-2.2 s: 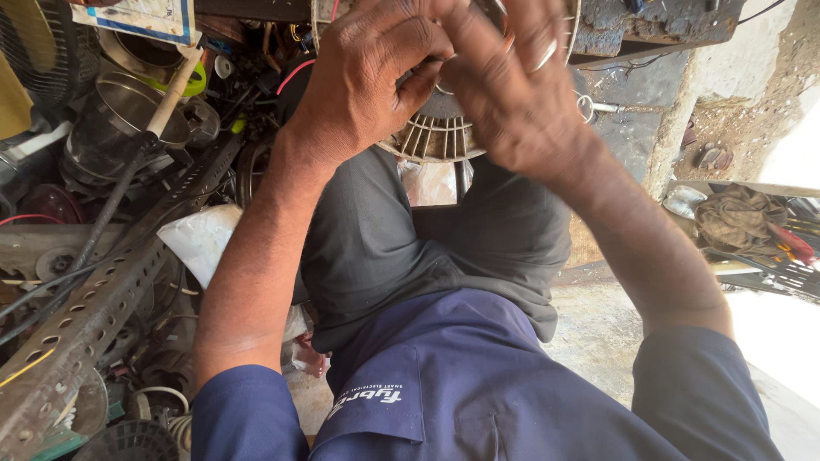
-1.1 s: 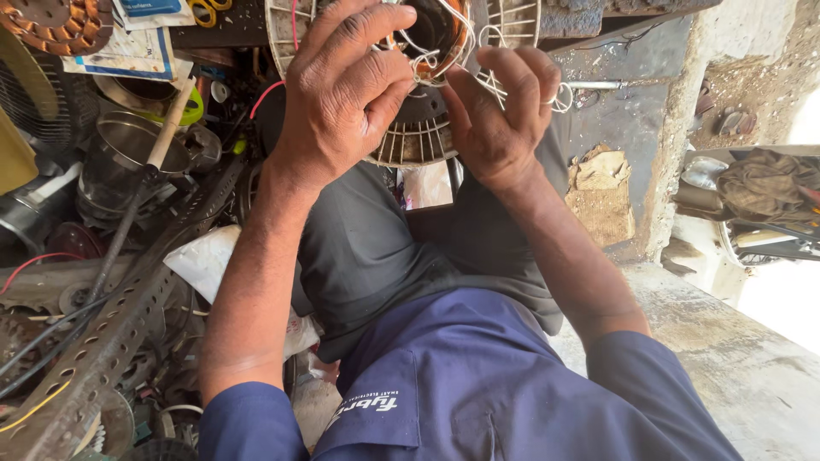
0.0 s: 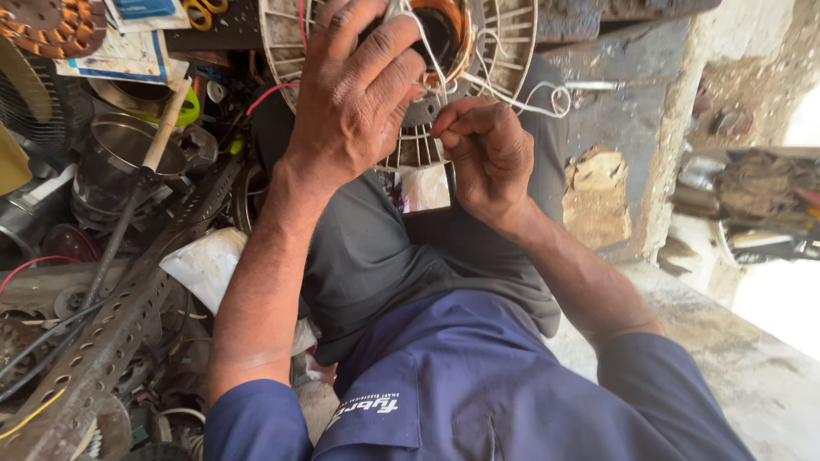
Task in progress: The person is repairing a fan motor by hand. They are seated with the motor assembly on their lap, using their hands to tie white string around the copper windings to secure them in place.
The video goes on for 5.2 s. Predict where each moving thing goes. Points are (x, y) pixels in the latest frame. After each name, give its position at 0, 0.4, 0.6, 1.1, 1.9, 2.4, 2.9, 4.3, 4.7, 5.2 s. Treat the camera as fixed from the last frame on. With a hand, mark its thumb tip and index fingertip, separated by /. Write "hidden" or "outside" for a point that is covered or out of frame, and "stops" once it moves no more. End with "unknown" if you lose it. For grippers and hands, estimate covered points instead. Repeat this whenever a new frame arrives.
white string: (464, 82) (445, 82) (445, 76) (432, 71) (484, 102) (492, 109) (481, 77) (461, 70) (438, 90) (439, 93)
motor stator with copper windings: (430, 36) (429, 32) (432, 33) (413, 27) (426, 31) (423, 36) (425, 29) (424, 42) (421, 46) (414, 42)
left hand: (422, 86)/(415, 64) (425, 102)/(438, 85) (423, 97)/(438, 87) (435, 93)/(436, 87) (430, 88)/(436, 85) (436, 96)/(438, 88) (449, 90)/(439, 90) (445, 84)/(426, 79) (434, 107)/(419, 87) (433, 94)/(427, 89)
right hand: (448, 126)/(458, 131) (465, 125)/(473, 118) (482, 94)/(479, 103) (439, 39)/(430, 28) (529, 148)/(544, 149) (505, 157)/(550, 99) (547, 88)/(530, 109) (459, 68)/(464, 98) (451, 79)/(446, 109) (454, 74)/(448, 107)

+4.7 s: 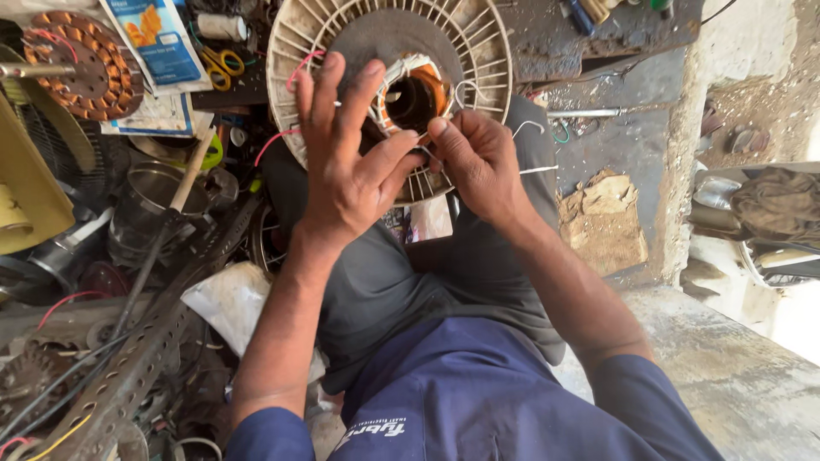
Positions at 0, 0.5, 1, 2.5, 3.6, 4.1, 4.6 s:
white string: (427, 133) (428, 135) (429, 137) (381, 242) (423, 155) (429, 149) (402, 167)
left hand: (423, 148)/(408, 132) (423, 137)/(417, 132) (427, 142)/(403, 127) (319, 292)/(319, 282) (429, 209)/(438, 165) (398, 194)/(394, 170) (378, 142)/(362, 122)
right hand: (438, 122)/(437, 148) (440, 118)/(439, 146) (438, 117)/(448, 147) (460, 131)/(454, 143) (403, 213)/(403, 194) (406, 193)/(411, 180) (432, 188)/(435, 173)

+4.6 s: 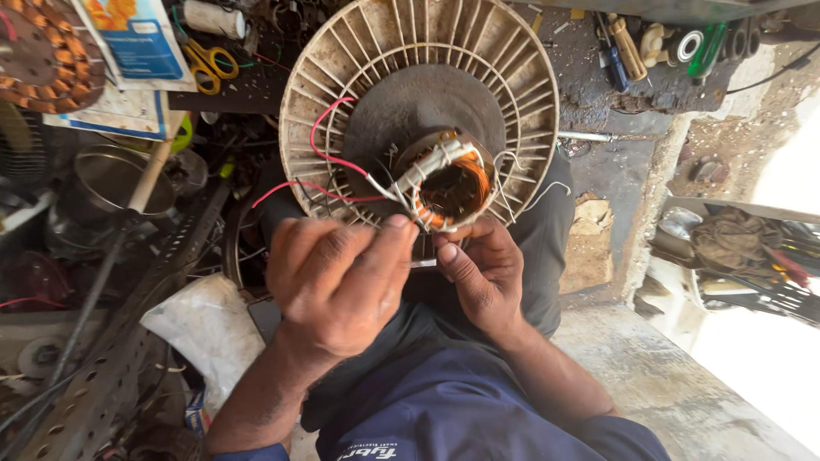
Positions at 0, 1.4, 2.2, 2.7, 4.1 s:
white string: (425, 246) (442, 231) (446, 232) (437, 239) (431, 252)
motor stator with copper windings: (448, 187) (446, 182) (449, 181) (448, 175) (437, 175)
left hand: (408, 232)/(397, 217) (428, 225)/(416, 210) (435, 228)/(417, 216) (419, 221)/(417, 205) (429, 258)/(404, 232)
right hand: (448, 254)/(453, 237) (446, 254)/(452, 239) (447, 255)/(453, 239) (450, 263)/(446, 237) (426, 304)/(418, 301)

